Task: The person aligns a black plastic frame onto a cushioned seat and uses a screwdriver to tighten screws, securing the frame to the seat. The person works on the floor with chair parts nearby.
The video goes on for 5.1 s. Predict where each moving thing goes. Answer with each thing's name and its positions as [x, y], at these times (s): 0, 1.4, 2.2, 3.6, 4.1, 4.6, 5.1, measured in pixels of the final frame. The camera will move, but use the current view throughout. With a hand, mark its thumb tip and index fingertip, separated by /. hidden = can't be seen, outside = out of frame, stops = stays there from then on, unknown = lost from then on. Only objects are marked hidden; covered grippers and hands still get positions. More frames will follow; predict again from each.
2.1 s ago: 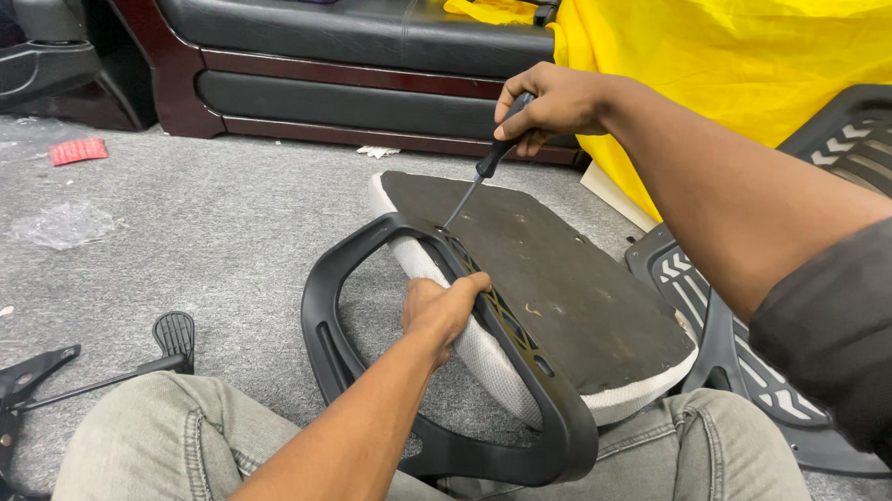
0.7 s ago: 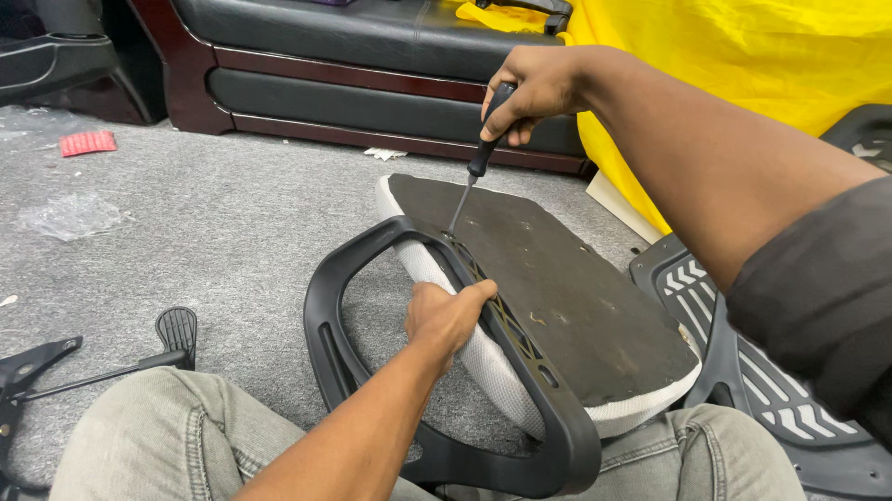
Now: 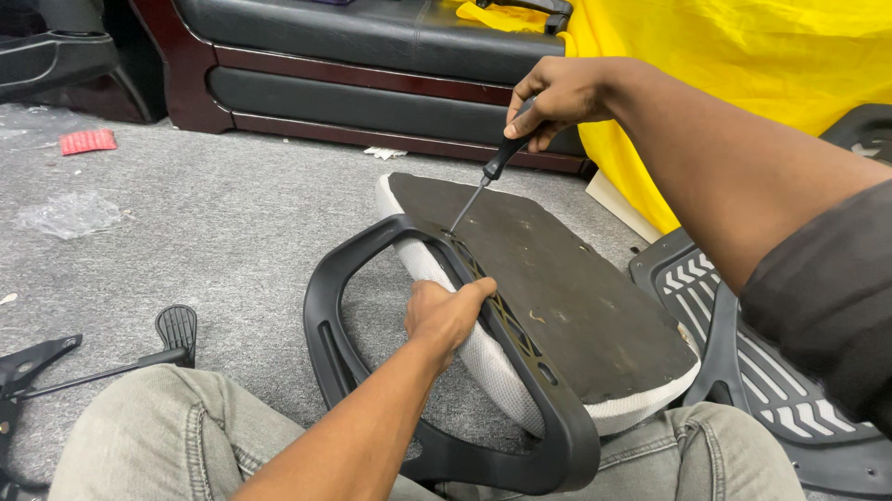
left hand: [493, 288]/[433, 296] [492, 290]/[461, 310] [494, 290]/[443, 301] [492, 289]/[438, 299] [493, 288]/[441, 299] [493, 292]/[444, 301] [493, 290]/[433, 296]
right hand: [511, 133]/[516, 132] [513, 138]/[516, 142] [509, 139]/[509, 142] [517, 154]/[517, 146] [520, 152]/[520, 146] [529, 159]/[530, 154] [510, 148]/[514, 147]

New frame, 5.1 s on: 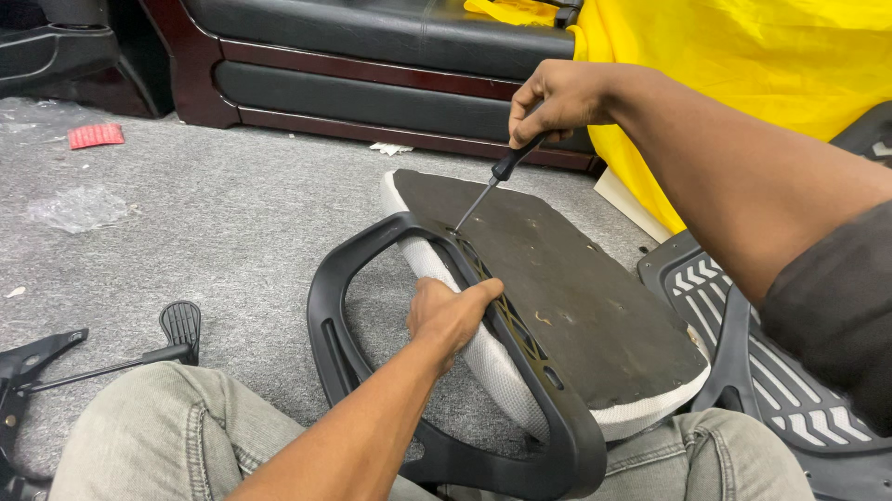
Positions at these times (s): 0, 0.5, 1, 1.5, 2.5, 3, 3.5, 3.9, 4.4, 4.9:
black-handled screwdriver: [503, 167] [509, 174] [505, 173] [503, 171] [547, 266] [541, 323] [572, 303] [545, 309] [498, 308] [470, 302]
cushioned chair seat: [555, 301] [554, 300] [553, 302] [552, 304] [545, 297] [546, 285] [542, 283] [551, 273] stops
black plastic armrest frame: [447, 355] [447, 356] [448, 356] [447, 361] [449, 352] [445, 347] [453, 336] [439, 316] [411, 294] [401, 284]
left hand: [499, 291]/[439, 297] [499, 291]/[438, 297] [500, 293]/[442, 299] [499, 295]/[435, 299] [518, 313]/[431, 292] [521, 320]/[442, 291] [536, 304]/[451, 297] [509, 309]/[460, 276] [449, 287]/[437, 250] [435, 278]/[444, 271]
right hand: [518, 145]/[522, 144] [527, 155]/[530, 153] [524, 152]/[526, 150] [514, 145]/[516, 149] [555, 267]/[560, 290] [539, 413]/[547, 356] [550, 392]/[563, 339] [519, 401]/[540, 346] [468, 398]/[480, 333] [433, 377]/[457, 328]

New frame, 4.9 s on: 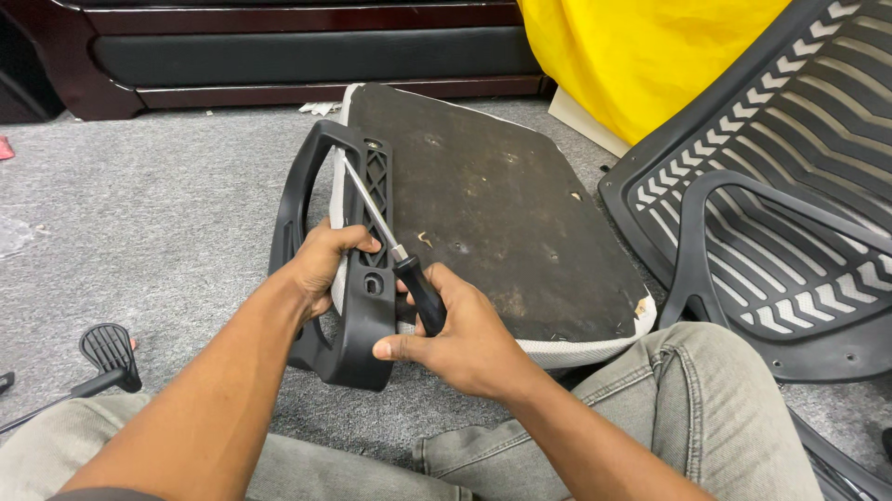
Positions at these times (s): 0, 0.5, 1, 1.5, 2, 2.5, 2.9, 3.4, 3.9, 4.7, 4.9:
black-handled screwdriver: [406, 266] [459, 247] [530, 240] [659, 250] [784, 289] [826, 329] [803, 356] [790, 362] [805, 346] [680, 235] [628, 228]
small metal screw: hidden hidden hidden hidden hidden hidden hidden hidden hidden [659, 257] [605, 252]
left hand: [372, 246]/[385, 236] [373, 234]/[379, 238] [423, 219]/[374, 177] [556, 224]/[524, 195] [684, 262]/[653, 241] [761, 286]/[733, 266] [756, 322]/[732, 293] [753, 325]/[729, 301] [745, 314]/[725, 292] [615, 272]/[600, 257] [574, 252]/[561, 236]
right hand: [374, 351]/[399, 295] [450, 271]/[459, 287] [526, 254]/[523, 264] [645, 263]/[647, 277] [749, 309]/[750, 313] [815, 369]/[818, 360] [792, 395]/[805, 385] [792, 397]/[797, 386] [793, 378]/[803, 367] [662, 265]/[665, 261] [613, 257]/[614, 249]

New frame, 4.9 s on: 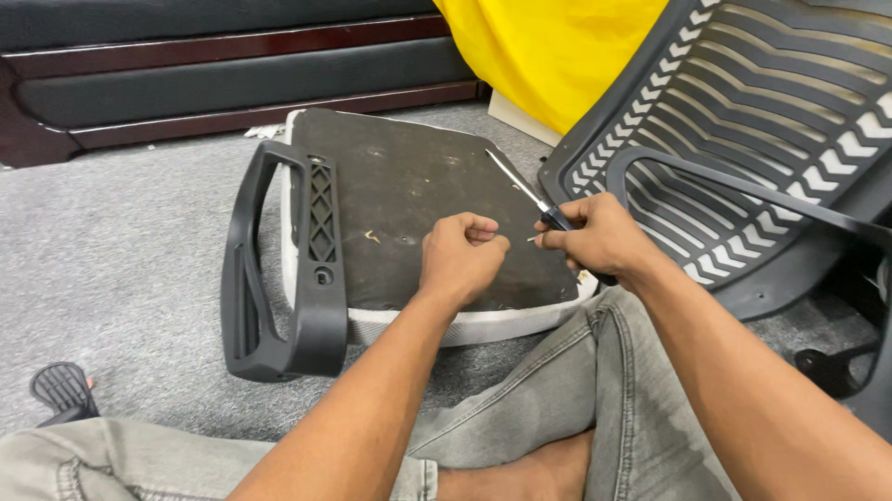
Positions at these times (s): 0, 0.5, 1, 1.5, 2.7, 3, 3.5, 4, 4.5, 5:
black-handled screwdriver: [551, 214] [459, 220] [371, 238] [338, 254] [333, 257] [355, 253] [411, 217] [394, 205] [374, 194] [366, 195]
cushioned chair seat: [422, 218] [422, 218] [422, 218] [411, 231] [408, 235] [405, 236] [406, 245] stops
black plastic armrest frame: [290, 264] [290, 264] [278, 270] [272, 271] [277, 271] [278, 272] [273, 274] [271, 275] [266, 277] [265, 280]
small metal screw: [532, 239] [431, 245] [340, 272] [322, 281] [325, 283] [322, 283] [322, 283] [322, 283] [317, 286] [315, 288]
left hand: [502, 242]/[491, 228] [416, 226]/[412, 217] [311, 253]/[284, 237] [321, 293]/[325, 306] [323, 296]/[330, 297] [322, 296]/[326, 301] [319, 299]/[319, 306] stops
right hand: [540, 243]/[541, 236] [441, 245]/[443, 247] [348, 264]/[354, 265] [334, 277]/[337, 276] [344, 285]/[331, 274] [385, 286]/[364, 270] [450, 221]/[427, 194] [438, 202]/[411, 171] [411, 183]/[388, 156] [405, 187]/[378, 158]

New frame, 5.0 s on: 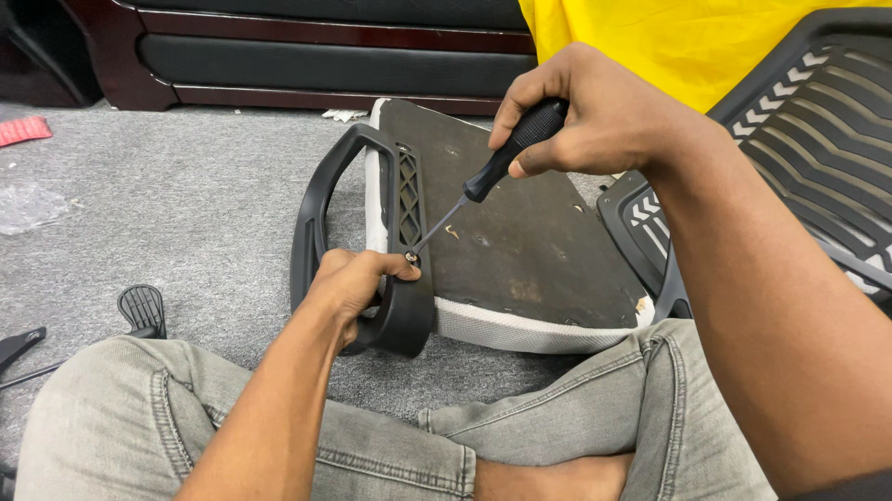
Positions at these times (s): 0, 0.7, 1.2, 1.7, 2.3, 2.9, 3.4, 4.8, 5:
black-handled screwdriver: [484, 180] [479, 180] [466, 171] [468, 174] [465, 173] [464, 175] [469, 176] [460, 174] [462, 179]
right hand: [521, 178]/[502, 148] [491, 152]/[492, 138] [476, 135]/[498, 126] [477, 115]/[496, 114] [475, 145]/[477, 119] [473, 117]/[495, 119] [468, 127]/[487, 118] [458, 119]/[482, 101] [459, 128]/[477, 114]

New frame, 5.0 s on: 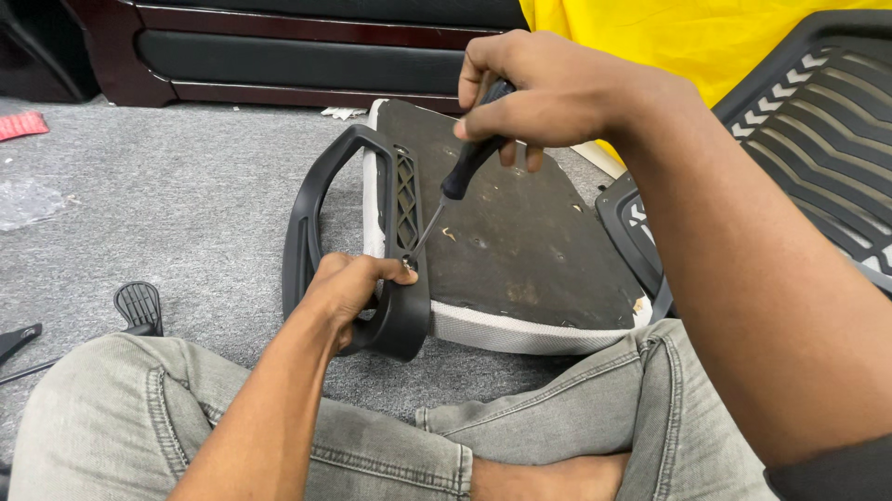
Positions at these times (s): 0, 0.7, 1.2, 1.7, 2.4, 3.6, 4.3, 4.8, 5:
left hand: [405, 276]/[391, 286] [404, 277]/[392, 286] [404, 279]/[394, 287] [405, 278]/[395, 288] [405, 278]/[395, 288] [421, 269]/[393, 291] stops
right hand: [458, 125]/[476, 111] [464, 127]/[497, 123] [467, 140]/[480, 130] [459, 134]/[487, 141] [472, 151]/[487, 144] [501, 165]/[497, 144] [487, 147]/[519, 156] [457, 137]/[499, 143] [467, 140]/[503, 140]

